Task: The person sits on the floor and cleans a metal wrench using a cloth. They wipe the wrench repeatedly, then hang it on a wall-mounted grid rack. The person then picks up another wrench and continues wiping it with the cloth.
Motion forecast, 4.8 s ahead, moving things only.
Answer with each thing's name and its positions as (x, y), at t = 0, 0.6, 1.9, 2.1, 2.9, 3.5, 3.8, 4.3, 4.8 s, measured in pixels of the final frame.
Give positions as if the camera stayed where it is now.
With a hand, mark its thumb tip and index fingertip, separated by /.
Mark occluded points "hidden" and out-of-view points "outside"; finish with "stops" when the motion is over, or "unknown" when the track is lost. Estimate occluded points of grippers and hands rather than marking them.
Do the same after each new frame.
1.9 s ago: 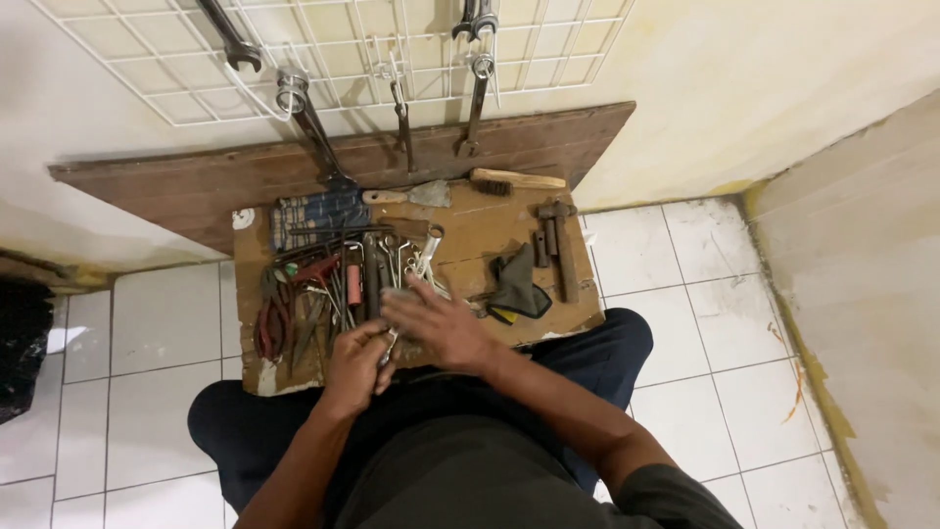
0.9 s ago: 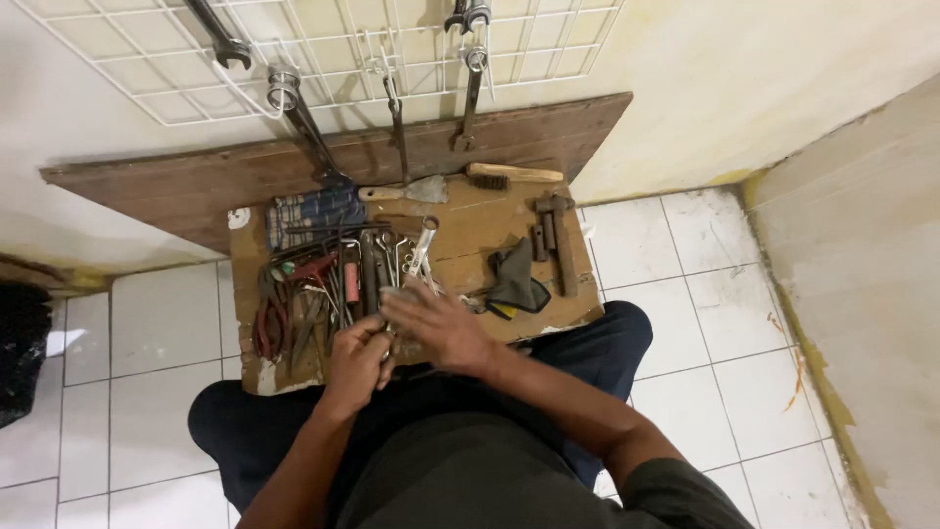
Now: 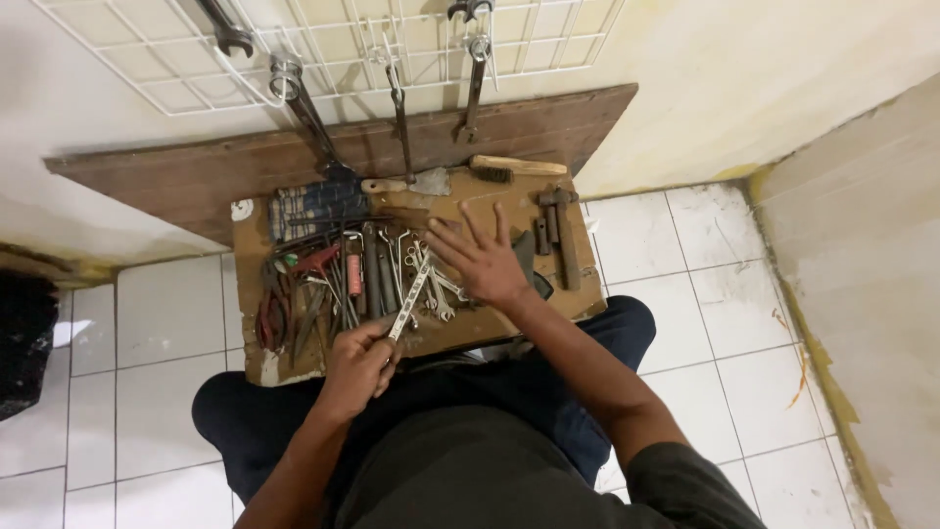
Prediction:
small gray abrasive cloth scrap: (398, 294) (403, 294) hidden hidden (442, 228) hidden hidden hidden (399, 290)
left hand: (388, 344)/(403, 326) (389, 340)/(398, 317) (381, 338)/(395, 329) (390, 344)/(400, 327) (392, 332)/(400, 310) (386, 333)/(390, 309) (387, 336)/(390, 313) (389, 337)/(397, 316) (386, 340)/(394, 321)
right hand: (436, 255)/(423, 232) (420, 314)/(394, 293) (426, 300)/(403, 280) (439, 283)/(418, 253) (444, 273)/(416, 252) (421, 306)/(396, 280) (436, 292)/(396, 280) (438, 286)/(402, 265) (424, 314)/(391, 293)

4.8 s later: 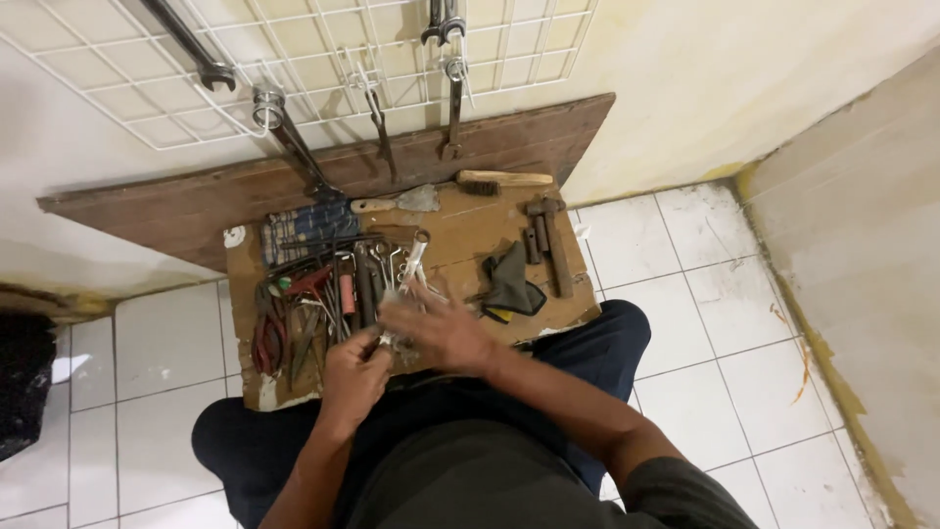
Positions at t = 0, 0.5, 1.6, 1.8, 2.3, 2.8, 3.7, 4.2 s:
silver double-ended ring wrench: (398, 303) (416, 311) (402, 307) (413, 315) (400, 310) (398, 316) (404, 310) (401, 298)
left hand: (383, 353)/(391, 333) (397, 361)/(410, 345) (388, 348)/(391, 332) (402, 357)/(408, 344) (388, 352)/(387, 330) (382, 356)/(391, 341) (388, 349)/(392, 331) (383, 347)/(388, 326)
right hand: (420, 326)/(387, 306) (429, 296)/(415, 260) (414, 322)/(385, 304) (439, 289)/(408, 272) (423, 296)/(394, 282) (415, 332)/(384, 314) (436, 297)/(400, 274) (419, 328)/(386, 310)

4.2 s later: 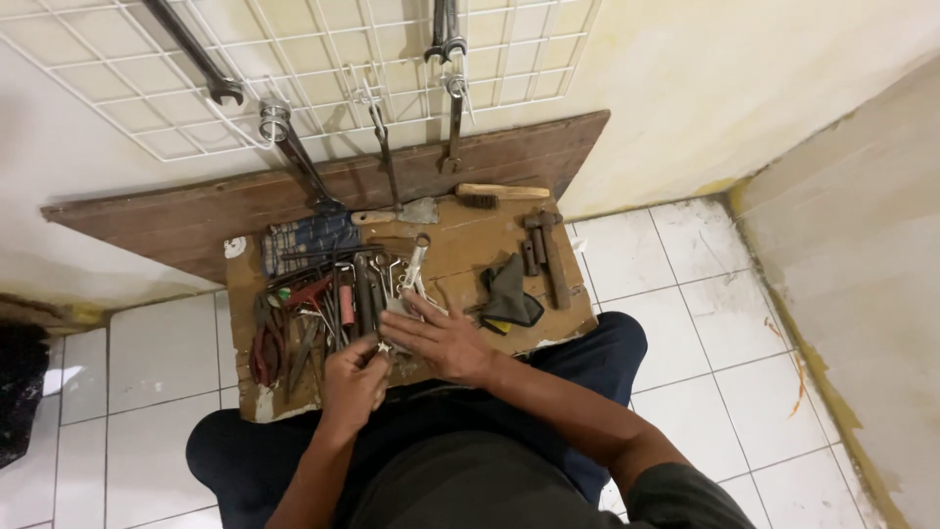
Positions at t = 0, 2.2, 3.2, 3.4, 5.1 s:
right hand: (417, 338)/(385, 320) (446, 272)/(414, 262) (429, 312)/(395, 292) (413, 327)/(390, 300) (479, 252)/(458, 227)

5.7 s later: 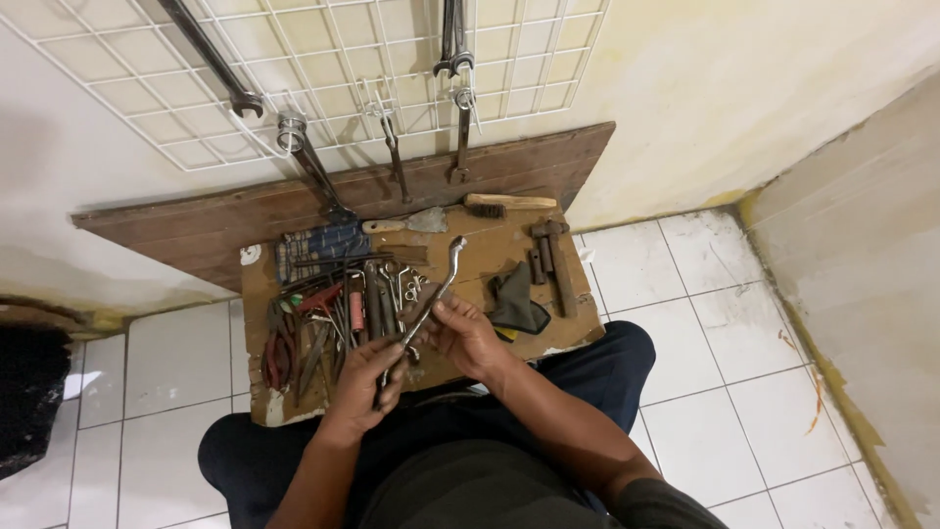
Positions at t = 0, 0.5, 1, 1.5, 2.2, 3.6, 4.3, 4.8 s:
silver double-ended ring wrench: (421, 317) (415, 320) (422, 332) (410, 336) stops
small gray abrasive cloth scrap: (444, 306) (437, 298) hidden hidden (409, 305) (433, 266) (424, 273) (425, 269)
left hand: (397, 352)/(408, 346) (406, 340)/(419, 337) (414, 356)/(426, 340) (406, 355)/(420, 346) (403, 354)/(416, 357) (398, 352)/(419, 333) (401, 354)/(418, 344) (401, 353)/(415, 342)
right hand: (436, 308)/(429, 306) (435, 303)/(431, 302) (463, 273)/(427, 257) (428, 338)/(404, 317) (426, 343)/(396, 317) (442, 309)/(415, 282) (447, 312)/(409, 285) (440, 314)/(403, 295)

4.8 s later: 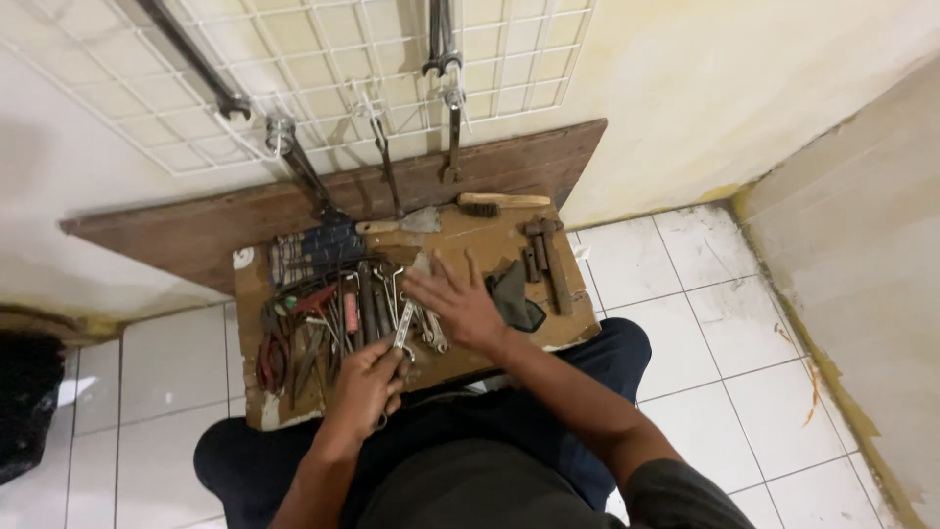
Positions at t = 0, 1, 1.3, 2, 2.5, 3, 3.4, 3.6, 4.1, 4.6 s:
small gray abrasive cloth scrap: (420, 267) (404, 291) (421, 262) (411, 281) (416, 269) (422, 263) (406, 293) (420, 262) (404, 304) (413, 278)
right hand: (436, 312)/(398, 295) (423, 317)/(391, 300) (430, 305)/(405, 276) (427, 315)/(394, 292) (423, 326)/(398, 292) (433, 315)/(408, 278) (411, 335)/(394, 302) (433, 301)/(398, 286) (422, 336)/(391, 315) (436, 315)/(397, 295)

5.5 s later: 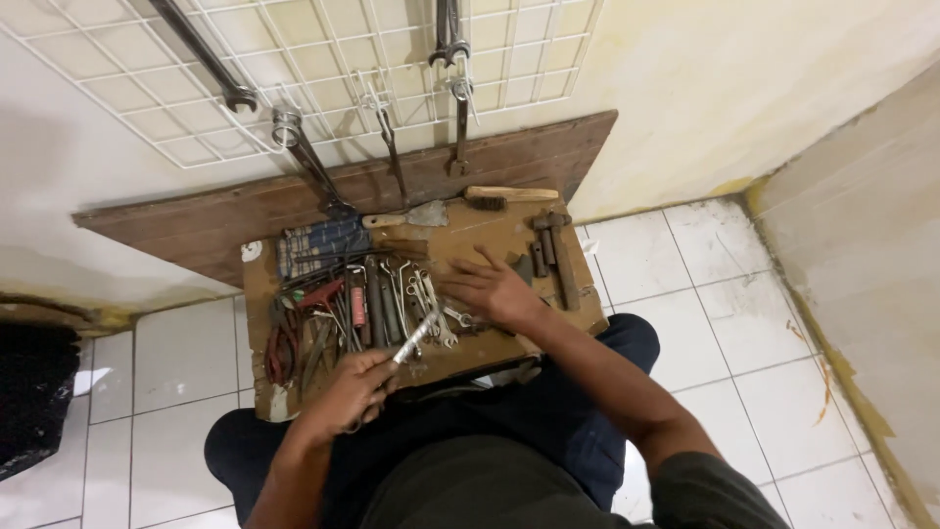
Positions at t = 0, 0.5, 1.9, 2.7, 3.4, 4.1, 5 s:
silver double-ended ring wrench: (401, 356) (406, 353) (416, 326) (413, 333) (414, 306) stops
left hand: (391, 367)/(407, 370) (384, 357)/(393, 359) (413, 346)/(424, 340) (409, 352)/(419, 346) (409, 358)/(407, 354) (411, 358)/(410, 347) (407, 360)/(404, 354)
right hand: (462, 297)/(443, 280) (439, 363)/(428, 348) (441, 292)/(420, 276) (437, 299)/(416, 279) (433, 323)/(405, 298) (434, 301)/(408, 288) (421, 319)/(400, 292)

